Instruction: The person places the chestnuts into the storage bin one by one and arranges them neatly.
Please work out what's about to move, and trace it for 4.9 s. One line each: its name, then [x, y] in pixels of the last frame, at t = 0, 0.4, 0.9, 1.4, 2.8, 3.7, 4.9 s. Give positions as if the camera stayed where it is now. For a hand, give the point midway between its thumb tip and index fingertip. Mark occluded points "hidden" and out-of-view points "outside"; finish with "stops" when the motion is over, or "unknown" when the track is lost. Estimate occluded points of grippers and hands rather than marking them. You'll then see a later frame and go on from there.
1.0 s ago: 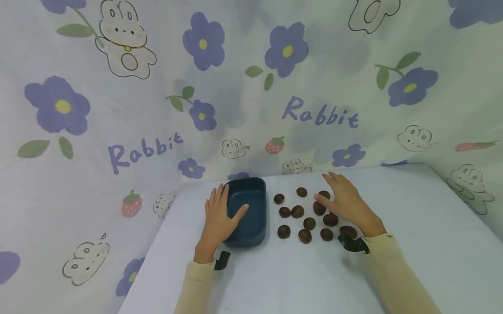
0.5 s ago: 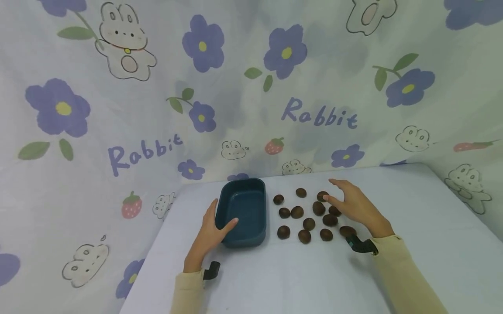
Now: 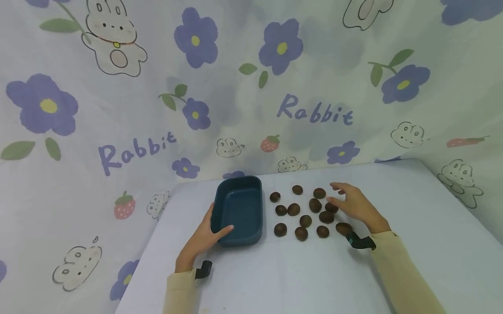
brown chestnut: [332, 208] [332, 208] [332, 208] [331, 206] [322, 198] [282, 195] [237, 207]
right hand: [322, 193] [323, 199] [325, 206] [326, 210] [316, 201] [277, 197] [230, 210]

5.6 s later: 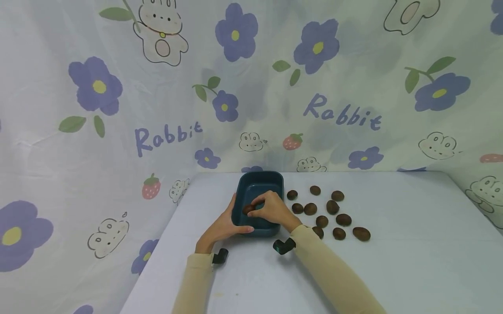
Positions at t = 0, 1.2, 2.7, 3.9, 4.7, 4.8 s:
brown chestnut: [248, 209] [250, 220] stops
right hand: [240, 212] [241, 224] [321, 190] [328, 207] stops

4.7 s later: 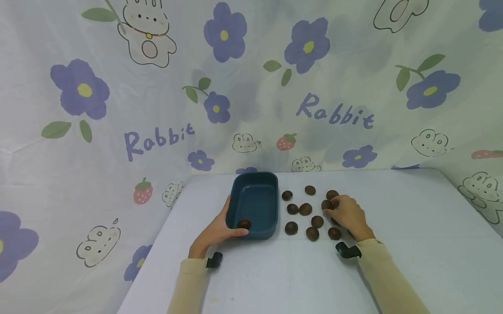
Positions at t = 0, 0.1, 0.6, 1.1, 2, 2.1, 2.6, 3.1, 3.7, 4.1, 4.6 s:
brown chestnut: [327, 206] [327, 206] [323, 203] [317, 201] [289, 201] [284, 202] [267, 207] [260, 212] [259, 218] [257, 221] [256, 222]
right hand: [322, 209] [321, 209] [318, 205] [311, 203] [284, 203] [279, 204] [261, 209] [254, 216] [253, 221] [250, 225] [248, 225]

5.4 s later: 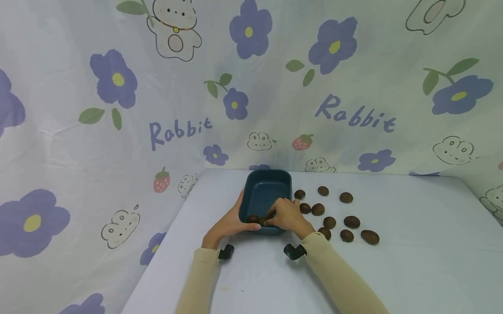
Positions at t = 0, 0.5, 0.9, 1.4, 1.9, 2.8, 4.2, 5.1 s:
brown chestnut: [317, 209] [317, 209] [317, 209] [317, 209] [317, 209] [318, 210] [304, 198] [284, 208]
right hand: [257, 222] [282, 197] [306, 193] [314, 198] [314, 204] [311, 210] [297, 200] [277, 210]

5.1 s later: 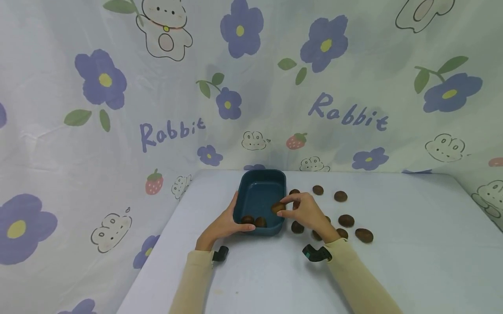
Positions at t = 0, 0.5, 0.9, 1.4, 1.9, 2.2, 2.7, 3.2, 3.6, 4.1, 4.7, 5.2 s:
brown chestnut: [278, 208] [274, 213] [273, 214] [273, 216] [271, 220] stops
right hand: [271, 210] [265, 215] [265, 216] [265, 218] [262, 222] [262, 223] [267, 207] [293, 193] [297, 197] [295, 204] [293, 209] [292, 207]

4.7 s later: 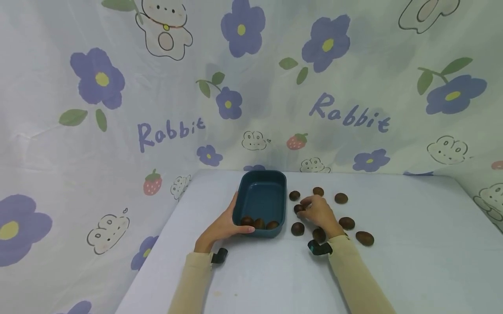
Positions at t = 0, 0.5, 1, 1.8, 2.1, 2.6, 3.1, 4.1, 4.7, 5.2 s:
brown chestnut: [299, 209] [299, 207] [293, 201] [270, 196] [260, 198] [254, 204] [251, 208] [252, 213] stops
right hand: [293, 210] [292, 209] [286, 203] [262, 198] [253, 199] [245, 206] [243, 210] [243, 214] [250, 204] [303, 185]

